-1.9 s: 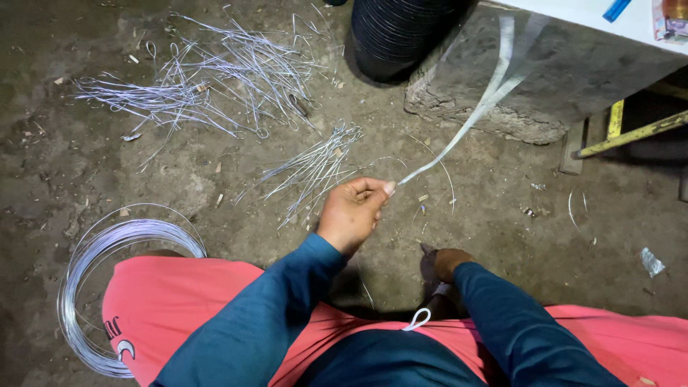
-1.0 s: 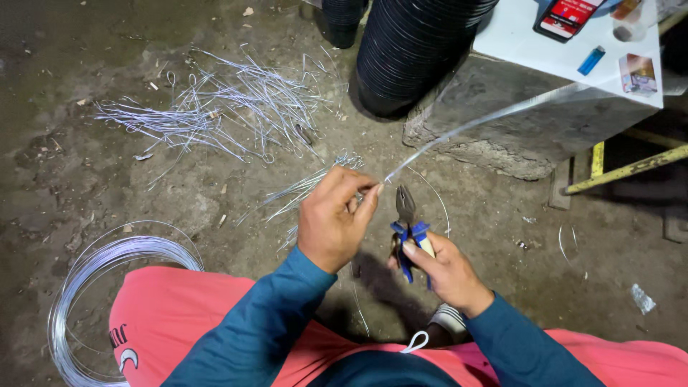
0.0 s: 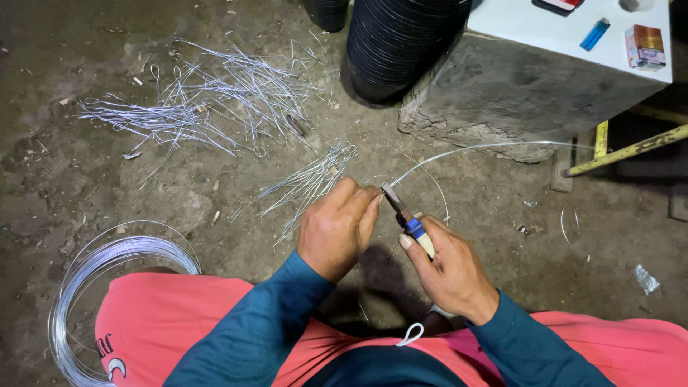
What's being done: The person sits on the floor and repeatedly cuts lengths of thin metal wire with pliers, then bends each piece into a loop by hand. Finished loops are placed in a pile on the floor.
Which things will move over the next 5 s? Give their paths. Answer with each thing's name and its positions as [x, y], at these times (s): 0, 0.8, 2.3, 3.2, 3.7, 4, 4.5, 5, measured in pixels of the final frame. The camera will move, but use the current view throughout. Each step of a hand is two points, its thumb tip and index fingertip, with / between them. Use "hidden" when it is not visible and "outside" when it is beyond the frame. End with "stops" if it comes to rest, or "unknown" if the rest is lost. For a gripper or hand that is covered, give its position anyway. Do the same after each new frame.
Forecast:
bunch of thin wire strands: [435, 158] [441, 150] [426, 152] [424, 151] [421, 152] [418, 155] [412, 162] [401, 174]
right hand: [405, 241]/[410, 234] [402, 247]/[398, 231] [404, 237]/[407, 225] [401, 244]/[403, 248] [399, 244]/[405, 235] stops

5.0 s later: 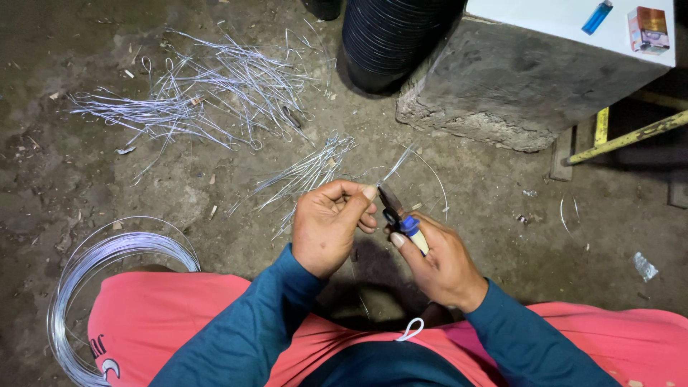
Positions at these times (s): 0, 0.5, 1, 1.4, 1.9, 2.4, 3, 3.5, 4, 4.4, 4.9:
blue and cream handled pliers: [403, 221] [403, 222] [431, 204] [432, 201] [430, 202] [418, 226] [404, 238] [431, 194] [455, 183] [445, 182] [411, 218]
bunch of thin wire strands: [397, 166] [400, 161] [388, 136] [409, 153] [376, 168] [326, 154] [268, 142] [348, 153] [405, 207] [405, 207] [376, 178]
left hand: [369, 193]/[374, 197] [371, 193]/[374, 196] [366, 190]/[375, 186] [393, 212]/[404, 210] [390, 210]/[399, 208] [320, 154]/[331, 150] [249, 126]/[260, 117] [344, 165]/[347, 161] [397, 217]/[398, 209] [396, 218]/[396, 217] [368, 193]/[370, 187]
right hand: [396, 239]/[398, 230] [395, 236]/[400, 230] [411, 226]/[422, 234] [404, 227]/[420, 230] [409, 233]/[438, 239] [403, 255]/[428, 256] [392, 264]/[388, 261] [406, 212]/[427, 224] [419, 199]/[443, 213] [415, 199]/[434, 209] [404, 232]/[410, 224]

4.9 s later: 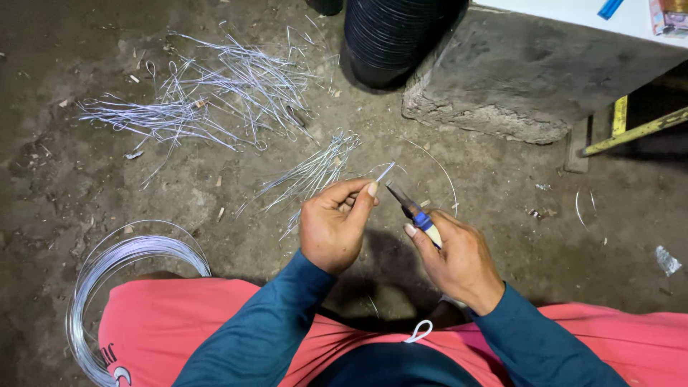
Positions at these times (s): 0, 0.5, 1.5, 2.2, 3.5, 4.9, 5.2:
blue and cream handled pliers: [417, 216] [416, 216] [426, 223] [404, 249] [439, 270] stops
bunch of thin wire strands: [381, 177] [385, 184] [387, 194] hidden hidden hidden hidden
curved thin wire piece: [442, 169] [442, 169] [442, 169] [442, 169] [455, 183] [431, 165] [489, 159]
left hand: [372, 192]/[375, 187] [374, 196]/[375, 190] [382, 199]/[381, 193] [281, 157]/[279, 135] [325, 192]/[325, 187] [382, 300]/[380, 299] [389, 298]/[385, 297]
right hand: [411, 231]/[416, 222] [408, 231]/[416, 221] [434, 247]/[441, 255] [411, 263]/[422, 260] [463, 200]/[465, 201] [434, 173]/[433, 172] [498, 170]/[501, 166]

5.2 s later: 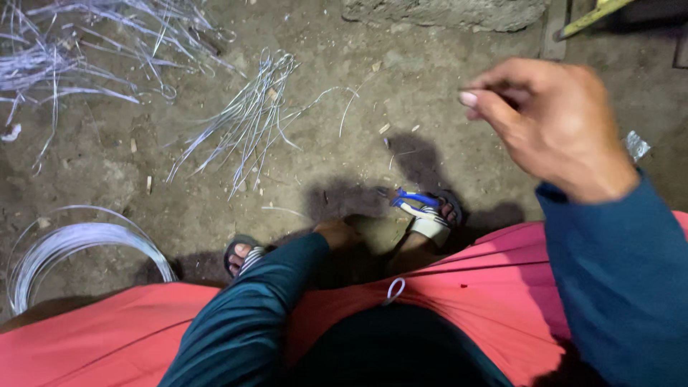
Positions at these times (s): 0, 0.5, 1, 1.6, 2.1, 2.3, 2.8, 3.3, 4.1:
curved thin wire piece: [460, 95] [496, 104] [426, 148] [378, 144] [365, 139] [372, 147] [376, 158] [418, 108] [418, 108]
thin wire piece: hidden hidden [350, 129] [350, 152] [347, 152] [357, 156] [364, 166] [413, 128] [412, 133]
left hand: [361, 243]/[358, 240] [351, 236]/[348, 235] [353, 148]/[356, 138] [344, 185]/[340, 164] [341, 179]/[370, 177] [346, 187]/[380, 189] [356, 188]/[377, 197] [359, 201]/[388, 201] [361, 196]/[392, 198]
right hand: [470, 101]/[473, 94] [513, 111]/[508, 98] [433, 153]/[423, 140] [378, 159]/[379, 135] [366, 147]/[359, 142] [369, 154]/[359, 153] [366, 166]/[372, 169] [491, 19]/[489, 34] [494, 16]/outside

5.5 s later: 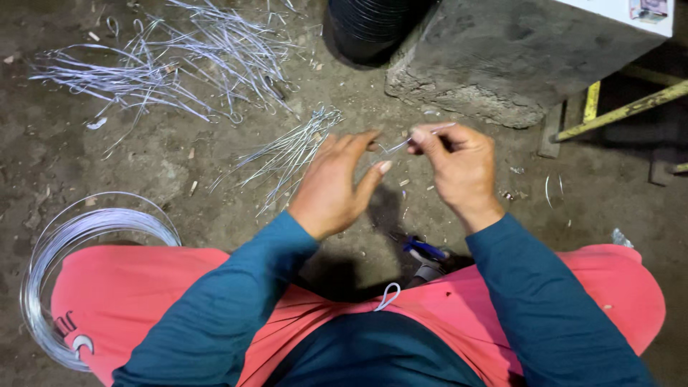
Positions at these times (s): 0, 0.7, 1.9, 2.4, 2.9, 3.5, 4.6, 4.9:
curved thin wire piece: [396, 147] [399, 158] [400, 166] [388, 164] [397, 187] [387, 169] [382, 167] [391, 173]
thin wire piece: [392, 149] [397, 159] [397, 167] [386, 164] [395, 189] [385, 169] [381, 167] [390, 173]
left hand: [383, 166]/[376, 132] [393, 173]/[397, 160] [387, 175]/[388, 169] [379, 168]/[380, 168] [388, 197]/[388, 192] [380, 168]/[379, 163] [374, 169]/[375, 161] [380, 185]/[383, 174]
right hand: [417, 134]/[413, 135] [407, 157]/[402, 163] [419, 162]/[414, 159] [399, 178]/[398, 169] [410, 178]/[412, 171] [401, 185]/[399, 178] [393, 183]/[388, 180] [402, 177]/[408, 175]

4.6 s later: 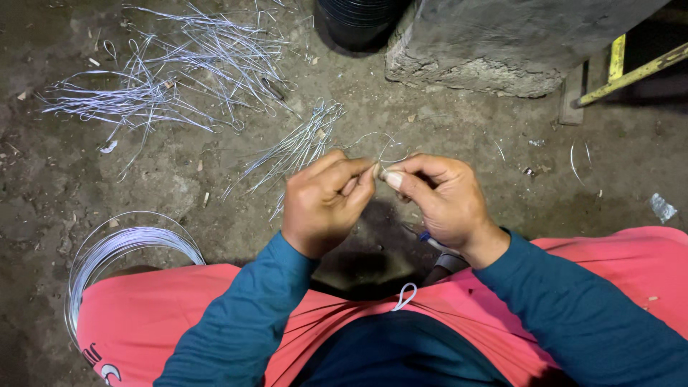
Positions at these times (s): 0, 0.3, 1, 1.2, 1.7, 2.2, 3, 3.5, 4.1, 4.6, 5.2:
curved thin wire piece: [380, 167] [388, 173] [387, 177] [389, 178] [390, 187] [399, 203] [388, 189] [395, 194] [400, 210] [389, 187] [395, 202]
thin wire piece: [378, 167] [387, 173] [385, 177] [387, 178] [388, 187] [397, 203] [386, 189] [393, 194] [397, 210] [386, 187] [393, 202]
left hand: [370, 171]/[370, 163] [378, 187]/[380, 175] [373, 185]/[376, 179] [379, 184]/[381, 179] [381, 195]/[381, 189] [388, 214]/[389, 205] [379, 192]/[380, 193] [390, 200]/[390, 204] [386, 216]/[391, 216] [380, 194]/[379, 193] [386, 214]/[384, 205]
right hand: [395, 180]/[389, 178] [400, 176]/[407, 174] [415, 174]/[414, 158] [399, 182]/[405, 173] [401, 193]/[401, 182] [411, 211]/[409, 210] [397, 205]/[401, 184] [405, 199]/[408, 195] [407, 205]/[407, 215] [394, 195]/[403, 187] [404, 209]/[407, 200]

